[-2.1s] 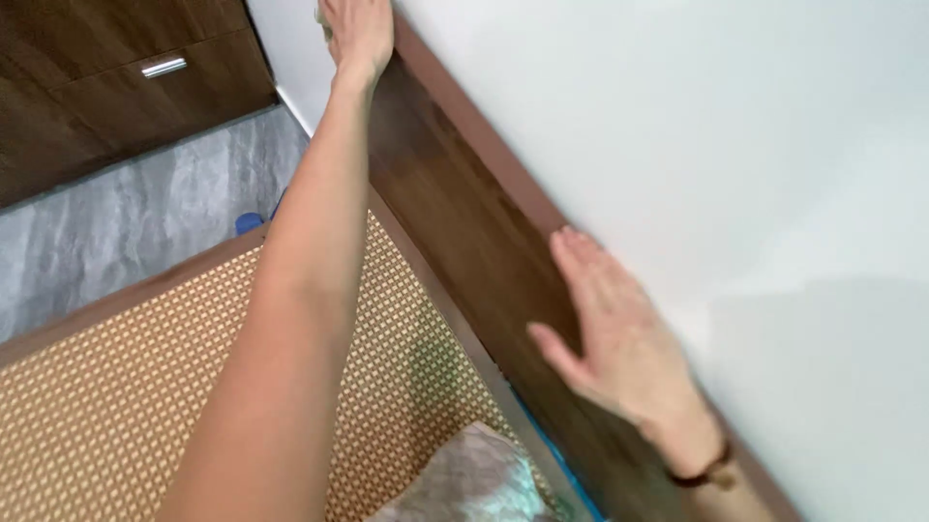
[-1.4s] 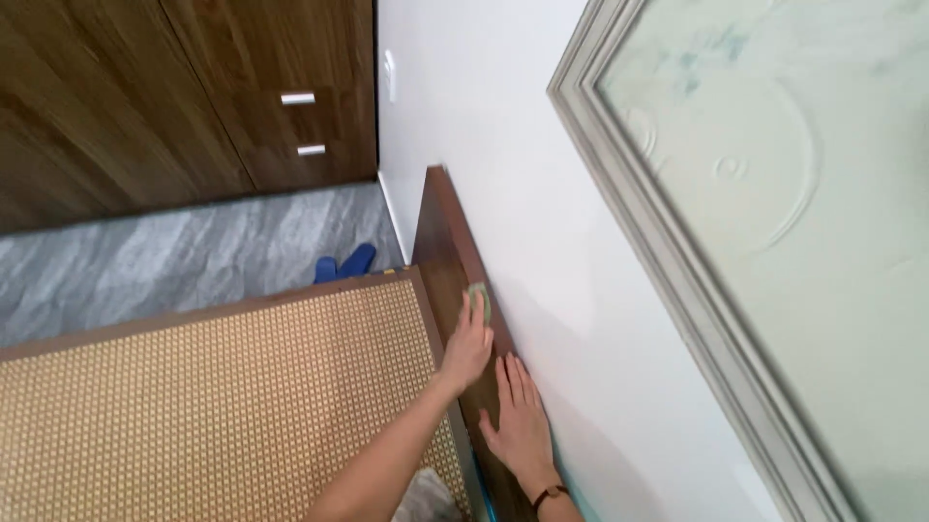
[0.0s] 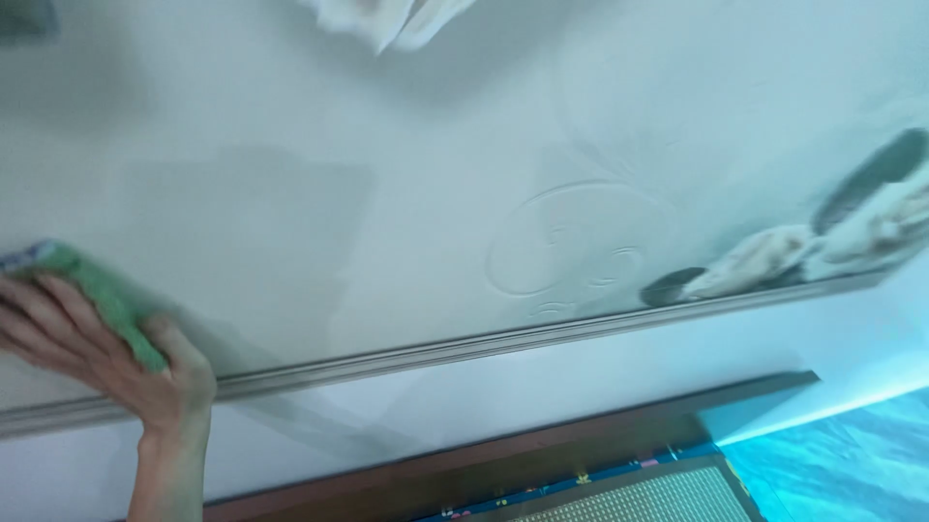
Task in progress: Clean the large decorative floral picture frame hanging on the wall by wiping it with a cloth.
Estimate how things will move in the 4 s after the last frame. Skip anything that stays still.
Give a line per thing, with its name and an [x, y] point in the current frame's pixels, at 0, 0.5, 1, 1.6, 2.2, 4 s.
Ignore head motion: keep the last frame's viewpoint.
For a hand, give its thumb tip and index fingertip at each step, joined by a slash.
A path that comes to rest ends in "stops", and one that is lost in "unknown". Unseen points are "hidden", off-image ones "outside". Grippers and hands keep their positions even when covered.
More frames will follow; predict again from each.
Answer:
green cleaning cloth: [90, 294] [177, 300] hidden hidden hidden hidden
left hand: [162, 315]/[56, 279] [234, 307]/[173, 264] unknown

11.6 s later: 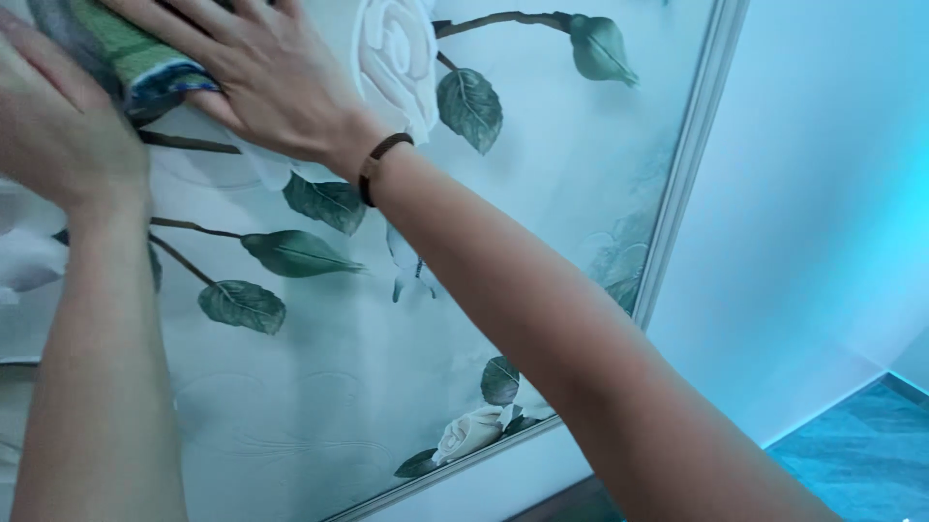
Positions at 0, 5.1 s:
green cleaning cloth: [157, 55] [674, 125]
right hand: [176, 79]/outside [634, 146]/[672, 116]

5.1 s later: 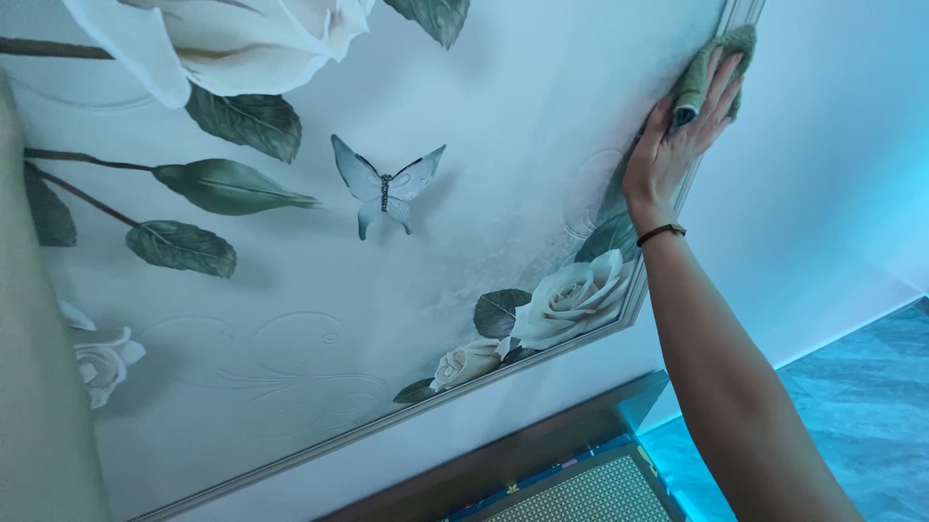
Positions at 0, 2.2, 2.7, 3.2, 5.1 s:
green cleaning cloth: [711, 75] [685, 96] hidden hidden outside
right hand: [658, 101]/[710, 64] [637, 137]/[673, 82] unknown

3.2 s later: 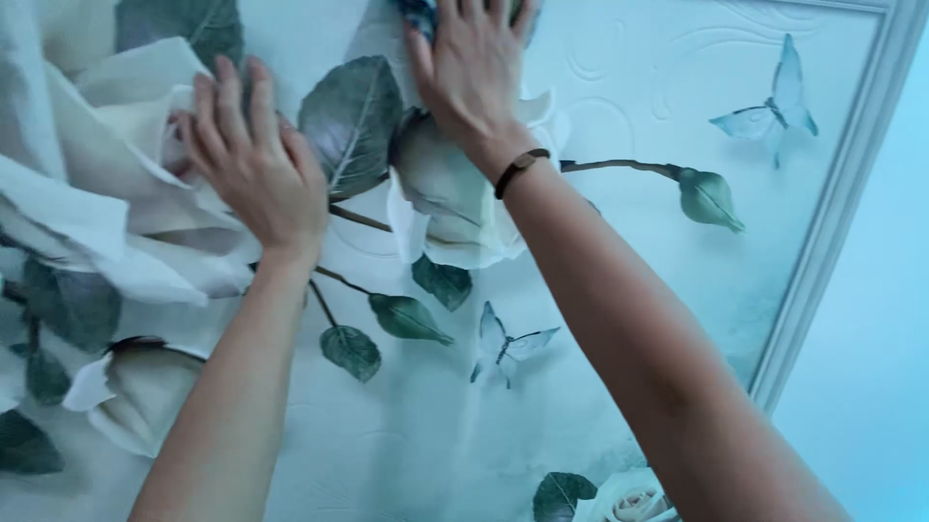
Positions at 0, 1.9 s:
left hand: [280, 125]/[255, 66] [289, 56]/outside

